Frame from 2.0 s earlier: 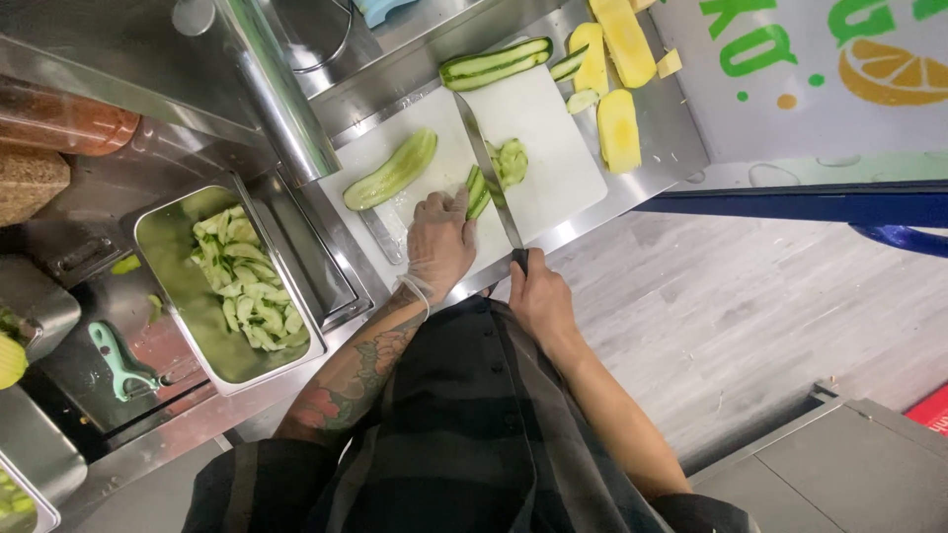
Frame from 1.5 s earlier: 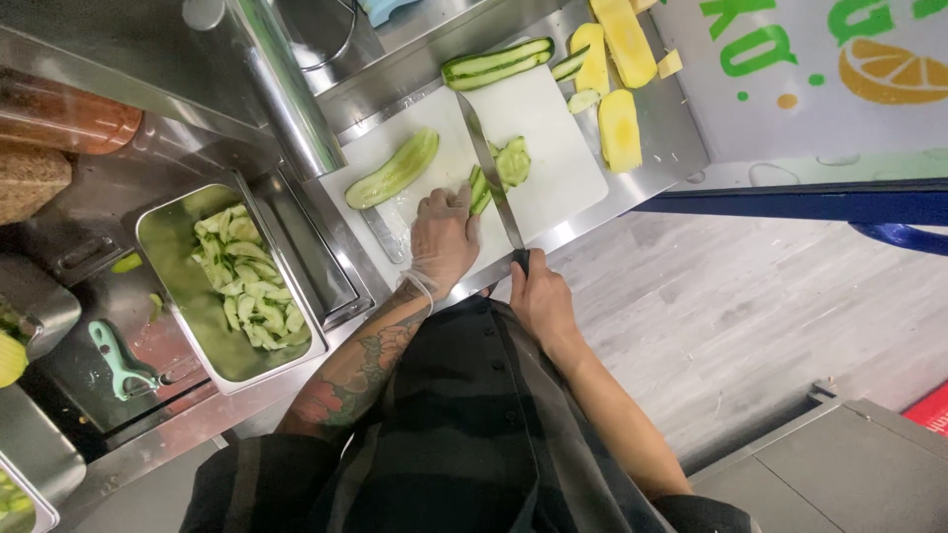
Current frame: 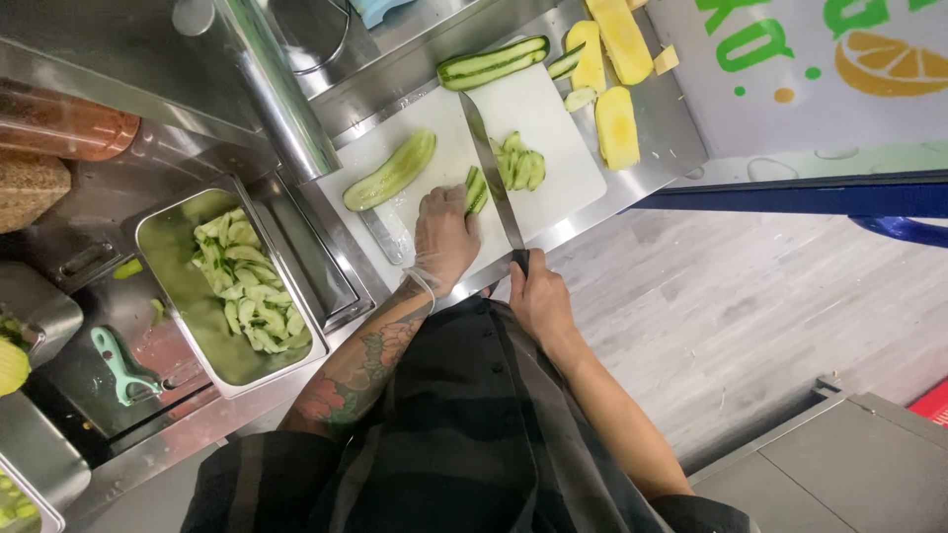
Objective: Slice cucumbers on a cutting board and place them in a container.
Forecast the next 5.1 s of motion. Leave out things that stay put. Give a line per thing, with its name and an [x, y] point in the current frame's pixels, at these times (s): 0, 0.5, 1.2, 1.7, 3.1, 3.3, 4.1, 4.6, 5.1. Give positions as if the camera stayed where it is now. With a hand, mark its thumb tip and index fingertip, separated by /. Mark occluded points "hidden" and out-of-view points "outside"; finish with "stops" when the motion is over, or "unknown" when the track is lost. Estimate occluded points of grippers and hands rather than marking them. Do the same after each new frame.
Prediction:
black-handled knife: [496, 190] [495, 189] [494, 191] [490, 193] [495, 181] [491, 186] [485, 195] [505, 198] [586, 253]
left hand: [472, 218]/[462, 188] [474, 216]/[465, 188] [475, 210]/[465, 187] [474, 211]/[465, 185] [476, 205]/[467, 186] [474, 205]/[467, 188] [471, 200]/[467, 192] [497, 217]/[482, 178] [519, 230]/[501, 162]
right hand: [511, 266]/[526, 261] [510, 266]/[525, 260] [507, 267]/[523, 263] [509, 264]/[524, 260] [508, 259]/[523, 254] [505, 260]/[522, 256] [503, 265]/[518, 262] [530, 280]/[549, 251] [608, 333]/[620, 310]

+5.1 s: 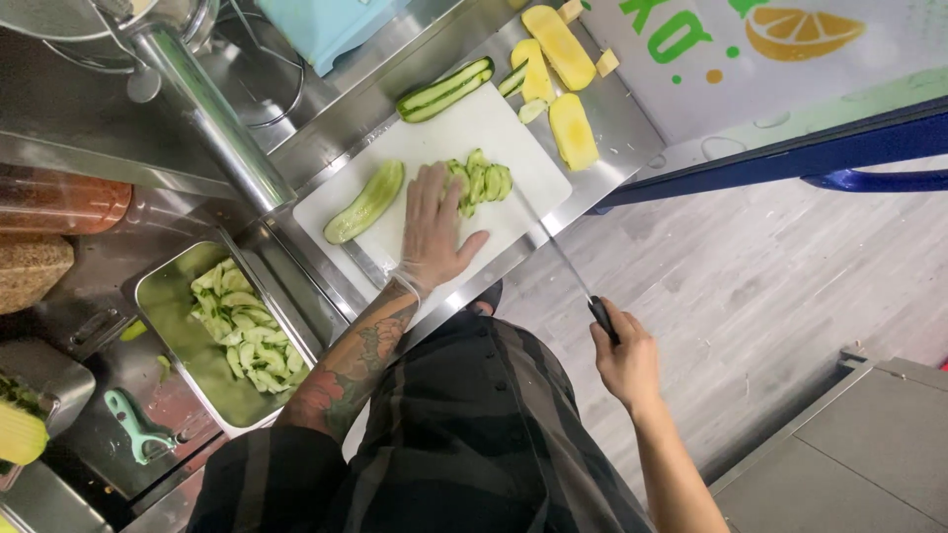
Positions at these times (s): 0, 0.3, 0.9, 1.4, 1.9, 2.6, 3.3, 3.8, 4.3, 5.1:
black-handled knife: [558, 249] [510, 241] [447, 265] [278, 320] [288, 339] [523, 247] [511, 218] [508, 205] [448, 207] [439, 200]
pile of cucumber slices: [480, 181] [485, 177] [388, 201] [209, 322] hidden hidden hidden hidden hidden hidden
cucumber half: [367, 204] [367, 204] [367, 204] [367, 204] [367, 204] [367, 204] [367, 204] [426, 223] [441, 226] [438, 220]
small cucumber slice: hidden hidden [484, 199] [484, 199] [484, 199] [483, 175] hidden hidden hidden hidden
left hand: [490, 237]/[462, 176] [519, 194]/[489, 146] [420, 196]/[401, 181] [253, 343]/[225, 336] [207, 338]/[186, 335] [489, 197]/[472, 179] [295, 290]/[255, 281] [417, 229]/[411, 227] [439, 227]/[424, 202] [440, 225]/[419, 198]
right hand: [592, 322]/[600, 298] [533, 294]/[524, 301] [490, 314]/[494, 323] [362, 351]/[365, 336] [375, 358]/[378, 344] [553, 314]/[549, 323] [539, 290]/[546, 280] [534, 284]/[544, 273] [487, 276]/[500, 260] [478, 265]/[494, 261]

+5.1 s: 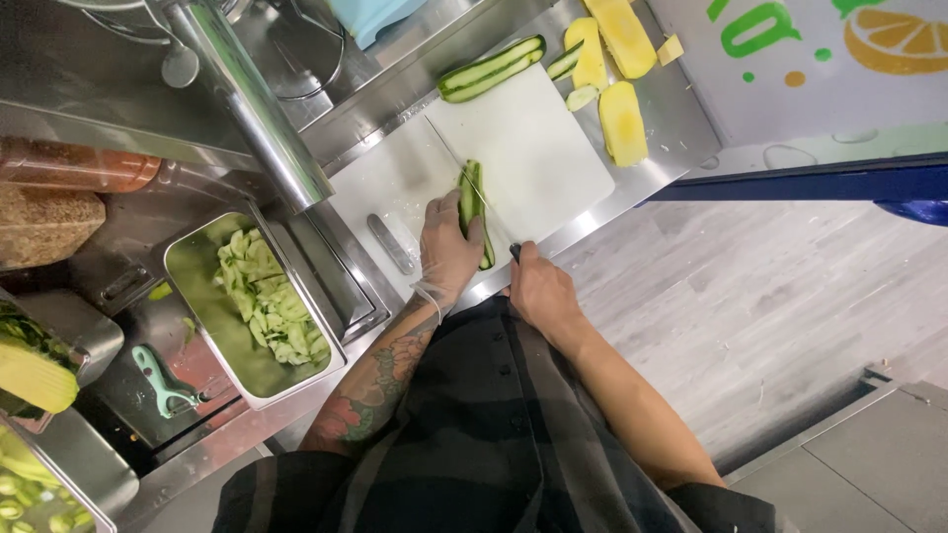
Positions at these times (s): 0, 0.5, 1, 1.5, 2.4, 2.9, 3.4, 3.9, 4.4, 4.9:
left hand: [476, 220]/[458, 190] [475, 217]/[457, 194] [474, 213]/[458, 193] [479, 240]/[458, 207] [477, 234]/[454, 204] [476, 230]/[455, 200] [477, 229]/[456, 200] [475, 228]/[456, 198] [476, 243]/[452, 211] [474, 244]/[453, 207]

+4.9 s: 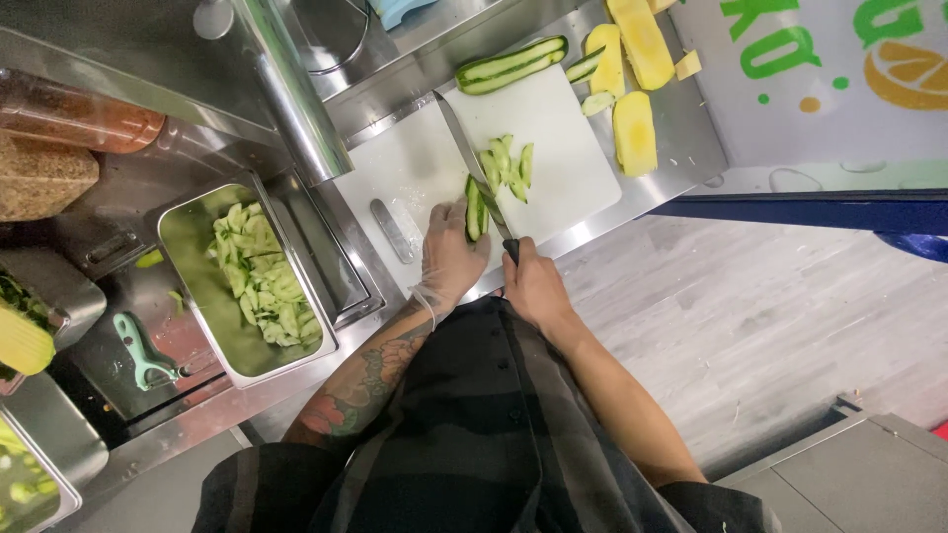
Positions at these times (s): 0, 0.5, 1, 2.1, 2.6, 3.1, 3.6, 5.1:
left hand: [483, 235]/[464, 196] [483, 231]/[467, 192] [483, 227]/[467, 190] [478, 228]/[467, 201] [481, 229]/[469, 202] [481, 226]/[469, 202] [478, 227]/[468, 207] [474, 218]/[468, 204]

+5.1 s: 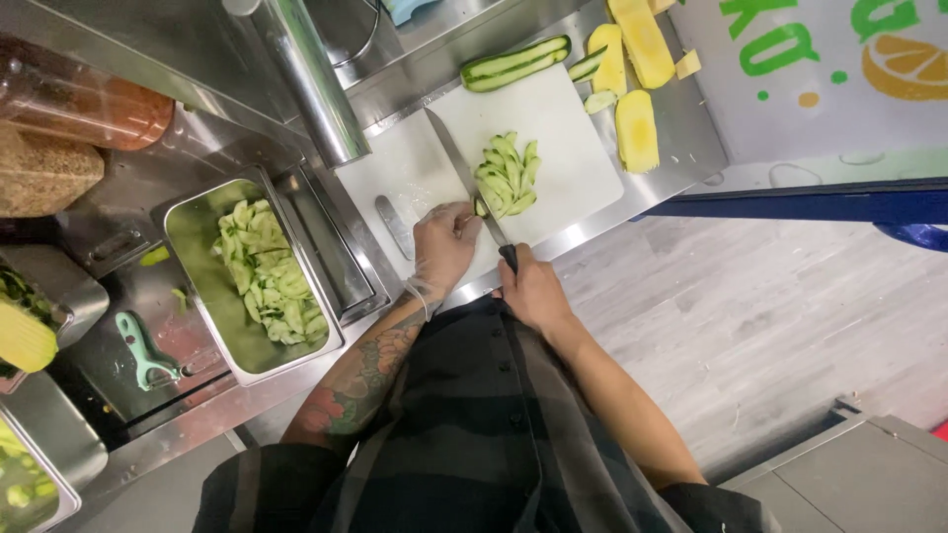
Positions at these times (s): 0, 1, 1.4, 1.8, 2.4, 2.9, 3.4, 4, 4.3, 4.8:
black-handled knife: [472, 190] [607, 239] [516, 238] [474, 244] [314, 281] [338, 286] [521, 256] [553, 226] [574, 228] [586, 228]
pile of cucumber slices: [508, 175] [514, 177] [496, 173] [422, 177] [253, 266] hidden hidden hidden hidden hidden
striped cucumber: [515, 64] [515, 64] [515, 64] [515, 64] [515, 64] [515, 64] [515, 64] [515, 64] [515, 64] [489, 101]
left hand: [477, 215]/[471, 201] [526, 221]/[503, 151] [529, 188]/[519, 160] [454, 183]/[445, 163] [287, 316]/[252, 292] [257, 272]/[241, 268] [423, 190]/[418, 147] [306, 270]/[255, 241] [455, 122]/[432, 135] [482, 105]/[453, 95]
right hand: [502, 260]/[517, 263] [619, 314]/[620, 315] [531, 284]/[531, 301] [500, 291]/[514, 305] [387, 315]/[393, 298] [413, 314]/[417, 309] [558, 321]/[553, 315] [568, 301]/[566, 297] [574, 303]/[580, 298] [574, 311]/[582, 313]

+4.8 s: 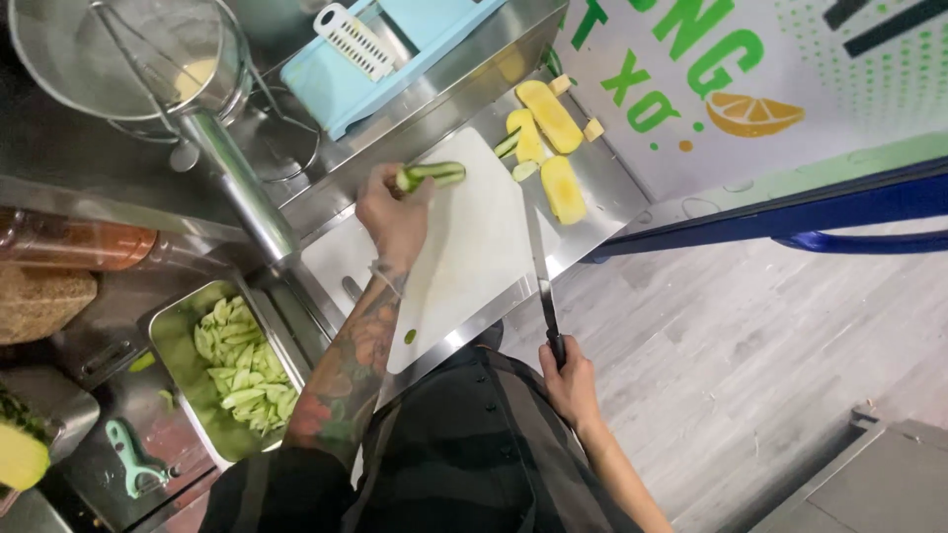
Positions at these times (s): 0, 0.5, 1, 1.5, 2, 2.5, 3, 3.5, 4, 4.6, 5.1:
black-handled knife: [539, 269] [452, 221] [443, 220] [444, 230] [454, 254] [491, 272] [497, 259] [475, 270] [431, 255] stops
striped cucumber: [430, 176] [440, 235] [440, 239] [437, 237] [431, 222] [408, 187] [440, 229] [424, 272] stops
striped cucumber half: hidden hidden hidden hidden hidden [427, 183] [405, 196] [420, 179] stops
left hand: [424, 180]/[399, 175] [454, 254]/[435, 218] [448, 255]/[433, 226] [438, 253]/[424, 230] [445, 246]/[422, 213] [431, 193]/[404, 182] [446, 245]/[429, 233] [443, 269]/[405, 249] [437, 295]/[401, 266] [435, 293]/[403, 260] [436, 290]/[404, 258]
right hand: [541, 347]/[550, 348] [478, 302]/[490, 289] [472, 300]/[486, 288] [474, 302]/[489, 297] [483, 311]/[500, 311] [530, 333]/[541, 337] [522, 329]/[534, 339] [506, 326]/[516, 312] [469, 306]/[484, 304] stops

